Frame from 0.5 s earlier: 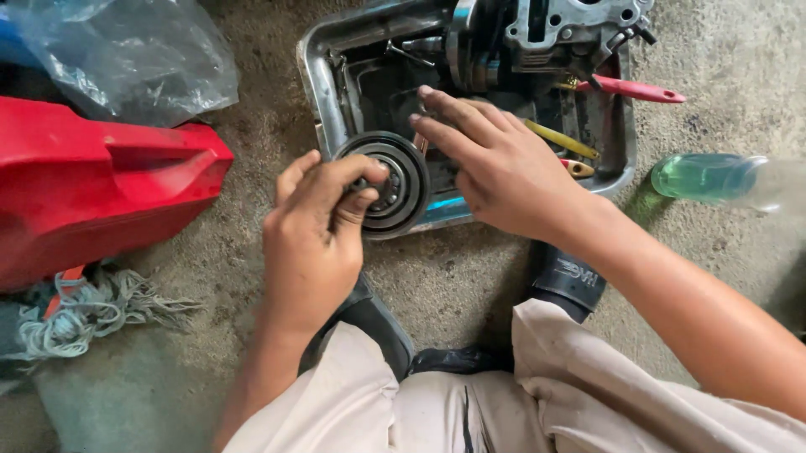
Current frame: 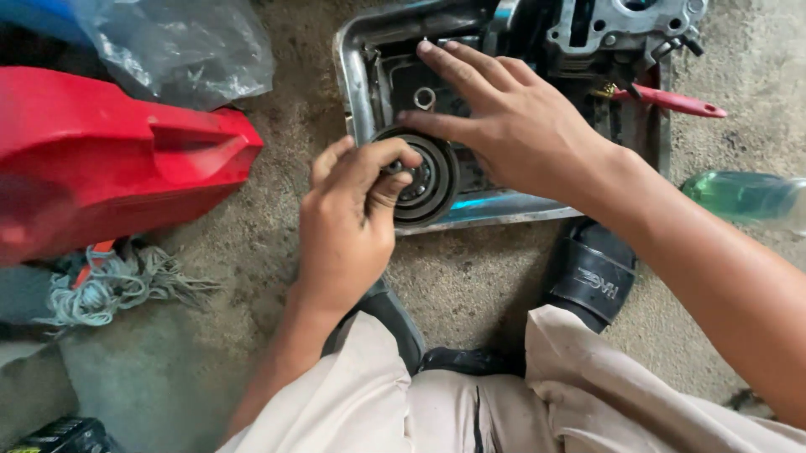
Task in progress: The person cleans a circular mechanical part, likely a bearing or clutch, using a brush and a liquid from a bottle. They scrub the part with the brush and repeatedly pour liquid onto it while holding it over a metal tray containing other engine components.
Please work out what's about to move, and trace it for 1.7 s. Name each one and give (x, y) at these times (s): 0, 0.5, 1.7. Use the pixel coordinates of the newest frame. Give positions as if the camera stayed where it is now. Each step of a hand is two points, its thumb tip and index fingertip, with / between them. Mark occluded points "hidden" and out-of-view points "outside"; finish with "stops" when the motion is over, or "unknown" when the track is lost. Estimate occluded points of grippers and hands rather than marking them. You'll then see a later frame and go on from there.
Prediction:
metal crankshaft with round bearing and connecting rod: (412, 177) (413, 176) (429, 178)
left hand: (409, 177)/(409, 155) (407, 170)/(408, 151) (402, 162)/(399, 147)
right hand: (479, 147)/(405, 107) (504, 136)/(456, 89) (537, 373)/(518, 369)

